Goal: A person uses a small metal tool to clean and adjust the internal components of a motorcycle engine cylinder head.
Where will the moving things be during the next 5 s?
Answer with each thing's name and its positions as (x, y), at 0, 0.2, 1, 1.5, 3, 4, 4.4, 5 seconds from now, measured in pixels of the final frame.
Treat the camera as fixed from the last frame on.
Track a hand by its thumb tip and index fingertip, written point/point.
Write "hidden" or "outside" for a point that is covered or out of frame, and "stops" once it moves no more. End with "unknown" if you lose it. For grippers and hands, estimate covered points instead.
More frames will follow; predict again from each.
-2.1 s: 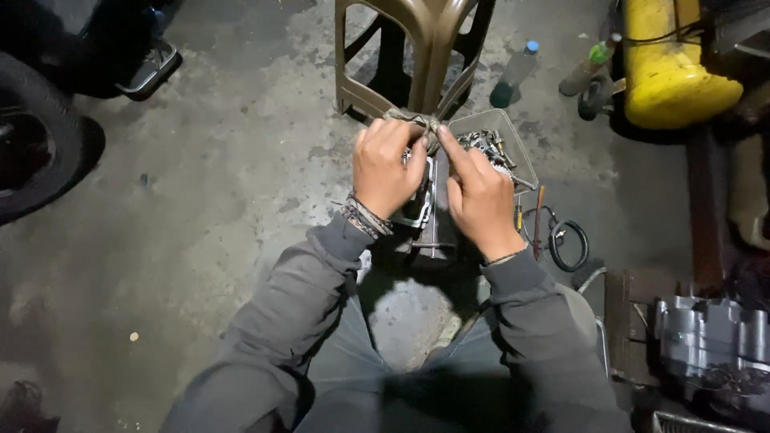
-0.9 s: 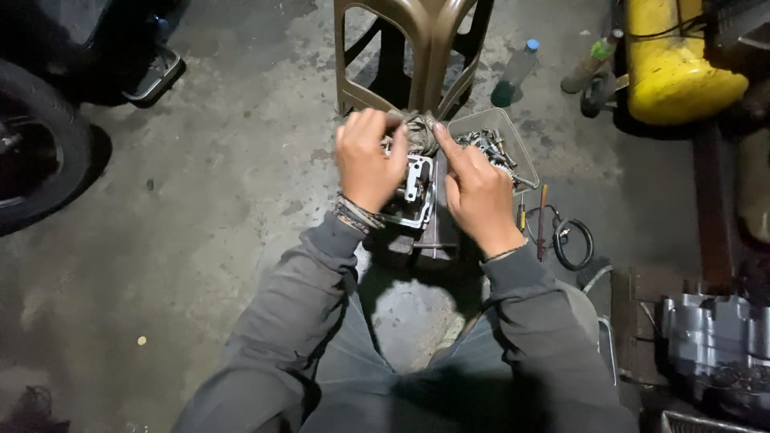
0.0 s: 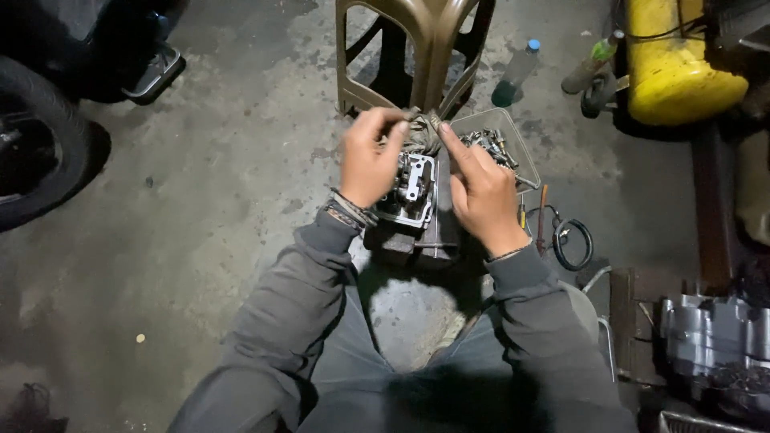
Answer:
dirty toothbrush: (440, 127) (452, 131) (468, 141) (453, 146) (469, 132) (442, 139) (440, 138) (427, 134)
slim metal bolt: hidden (440, 140) (437, 140) (439, 148) (434, 149) (427, 132) (425, 128) (409, 126)
left hand: (407, 124)/(410, 119) (433, 144)/(435, 142) (427, 141)/(434, 138) (435, 141)/(449, 149) (433, 141)/(433, 143) (426, 139)/(419, 129) (424, 141)/(423, 134) (408, 131)/(404, 122)
right hand: (462, 171)/(440, 131) (472, 163)/(458, 124) (476, 157)/(469, 120) (464, 169)/(452, 133) (480, 159)/(468, 121) (465, 173)/(443, 141) (469, 176)/(446, 141) (454, 172)/(429, 139)

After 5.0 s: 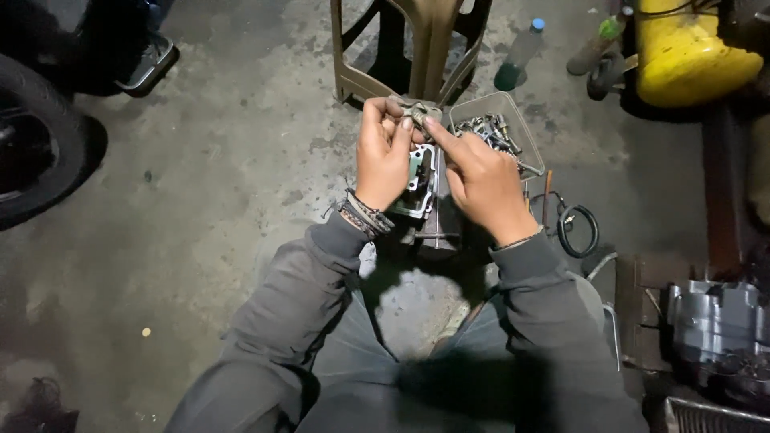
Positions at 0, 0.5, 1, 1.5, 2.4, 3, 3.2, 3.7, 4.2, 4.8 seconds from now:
dirty toothbrush: (425, 121) (422, 123) (421, 124) (417, 130) (464, 120) (490, 122) (490, 122) (433, 129) (441, 123) (453, 112)
slim metal bolt: (407, 113) (406, 115) (391, 105) (359, 97) (434, 129) (462, 156) (465, 160) (422, 101) (425, 118) (414, 105)
left hand: (406, 118)/(401, 110) (403, 119)/(402, 107) (390, 110)/(390, 94) (347, 95)/(349, 80) (425, 131)/(433, 115) (458, 163)/(447, 171) (460, 166)/(452, 183) (406, 117)/(420, 130) (411, 122)/(425, 143) (399, 115)/(405, 138)
right hand: (453, 160)/(427, 126) (448, 161)/(423, 123) (452, 162)/(422, 125) (450, 169)/(421, 129) (456, 144)/(469, 99) (477, 134)/(496, 89) (481, 136)/(496, 93) (460, 161)/(438, 129) (466, 158)/(443, 121) (474, 151)/(459, 113)

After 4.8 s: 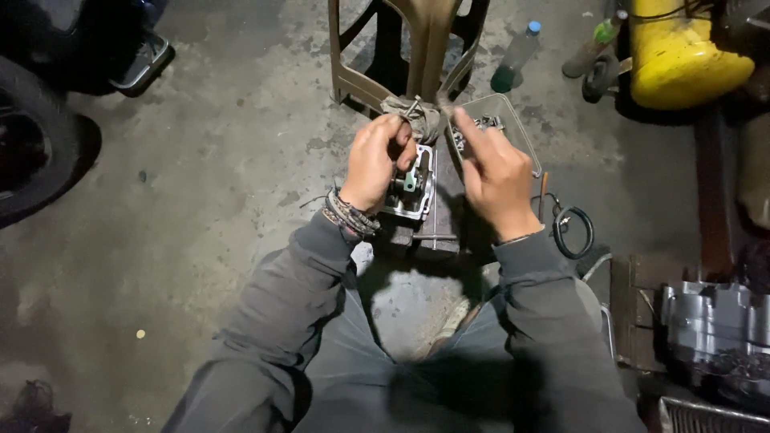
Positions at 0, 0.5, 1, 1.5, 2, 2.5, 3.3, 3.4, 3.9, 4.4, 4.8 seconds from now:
dirty toothbrush: (451, 114) (459, 123) (465, 117) (440, 121) (424, 126) (429, 125) (434, 122) (433, 121) (432, 118) (431, 123) (431, 127)
slim metal bolt: (411, 107) (446, 160) (452, 159) (440, 143) (380, 94) (407, 114) (376, 92) (394, 97) (423, 119) (409, 108) (385, 91)
left hand: (396, 117)/(402, 140) (443, 160)/(440, 186) (447, 160)/(445, 187) (435, 149)/(434, 168) (370, 104)/(387, 127) (400, 120)/(415, 142) (362, 101)/(378, 123) (379, 104)/(394, 131) (415, 130)/(424, 156) (404, 122)/(412, 144) (375, 103)/(393, 126)
right hand: (472, 153)/(457, 115) (458, 146)/(464, 114) (462, 143)/(470, 108) (453, 155)/(446, 124) (453, 168)/(430, 134) (450, 164)/(433, 130) (457, 163)/(439, 129) (460, 162)/(436, 129) (458, 159)/(436, 125) (457, 161)/(435, 125) (457, 168)/(435, 132)

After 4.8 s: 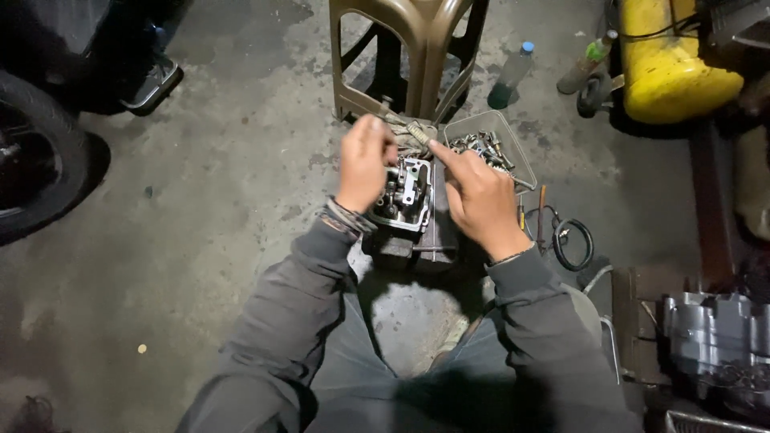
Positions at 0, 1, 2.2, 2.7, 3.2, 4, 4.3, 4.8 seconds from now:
dirty toothbrush: (427, 142) (429, 144) (436, 136) (453, 122) (465, 123) (464, 143) (460, 139) (472, 141)
slim metal bolt: (383, 108) (399, 114) (419, 131) (437, 143) (438, 142) (425, 139) (426, 142) (428, 145)
left hand: (373, 120)/(391, 141) (390, 128)/(397, 130) (411, 142)/(411, 133) (426, 151)/(425, 143) (423, 153)/(424, 146) (421, 145)/(433, 151) stops
right hand: (454, 181)/(431, 146) (450, 178)/(431, 146) (459, 177)/(439, 139) (472, 171)/(455, 130) (484, 174)/(469, 129) (470, 166)/(464, 129) (470, 165)/(459, 132) (478, 163)/(470, 128)

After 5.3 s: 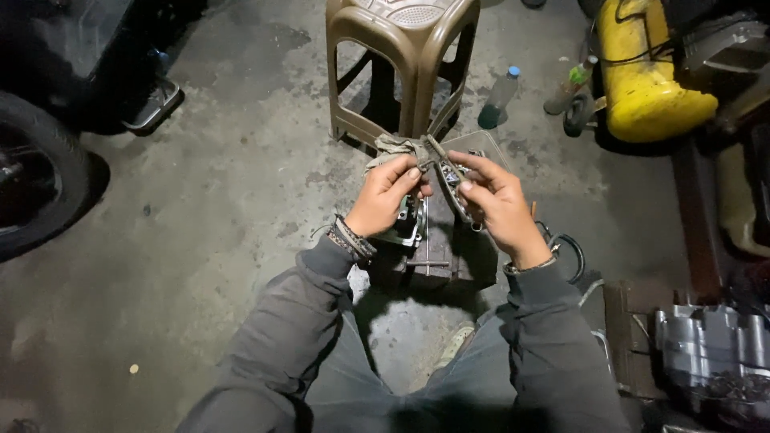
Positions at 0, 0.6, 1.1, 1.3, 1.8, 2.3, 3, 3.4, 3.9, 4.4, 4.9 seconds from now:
dirty toothbrush: (452, 167) (452, 169) (430, 161) (435, 159) (423, 160) (429, 153) (427, 157) (427, 154) (430, 157) (428, 154) (542, 137)
slim metal bolt: (423, 166) (422, 164) (407, 155) (402, 145) (401, 149) (407, 151) (396, 145) (379, 136) (392, 143) (401, 149) (406, 157)
left hand: (419, 169)/(429, 177) (418, 168)/(428, 176) (407, 159)/(417, 169) (394, 153)/(407, 165) (401, 155)/(410, 168) (404, 156)/(412, 169) (389, 151)/(400, 164) (371, 145)/(384, 157) (384, 150)/(396, 161) (397, 155)/(407, 164) (405, 163)/(405, 173)
right hand: (464, 185)/(453, 153) (457, 184)/(445, 152) (453, 186)/(434, 162) (460, 189)/(439, 163) (447, 193)/(426, 165) (455, 183)/(433, 158) (454, 189)/(430, 163) (455, 187)/(432, 161) (455, 188)/(435, 161) (453, 189)/(433, 160) (540, 152)/(544, 117)

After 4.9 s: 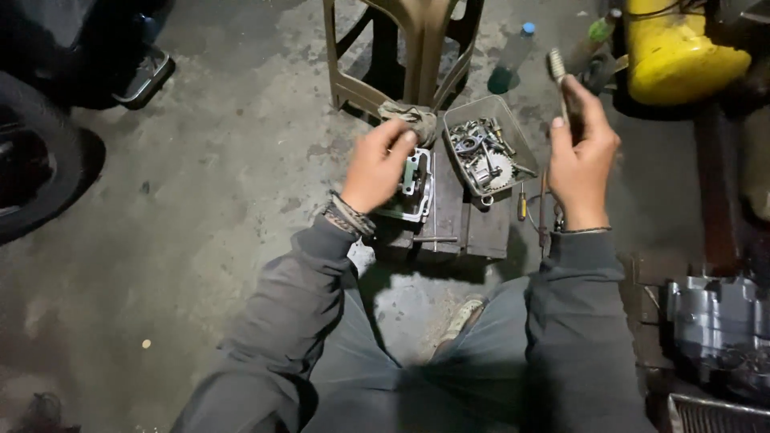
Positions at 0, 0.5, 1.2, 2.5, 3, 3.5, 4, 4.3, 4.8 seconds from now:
dirty toothbrush: (564, 102) (517, 131) (534, 134) (484, 135) (465, 131) (453, 122) (517, 106) (515, 116) (494, 125)
slim metal bolt: (413, 126) (493, 152) (433, 116) (412, 110) (394, 113) (384, 121) (439, 136) (458, 144) (454, 148)
small metal washer: hidden hidden hidden hidden hidden hidden (483, 123) (475, 140) (460, 148)
left hand: (412, 133)/(411, 144) (491, 158)/(482, 160) (428, 119)/(430, 112) (403, 107)/(409, 104) (387, 112)/(391, 110) (379, 120)/(382, 116) (435, 136)/(439, 132) (456, 143)/(462, 139) (452, 151)/(461, 153)
right hand: (561, 119)/(567, 78) (504, 141)/(506, 142) (513, 142)/(530, 150) (480, 149)/(484, 138) (465, 147)/(469, 140) (456, 144)/(464, 140) (484, 119)/(487, 112) (481, 138)/(486, 129) (465, 148)/(468, 139)

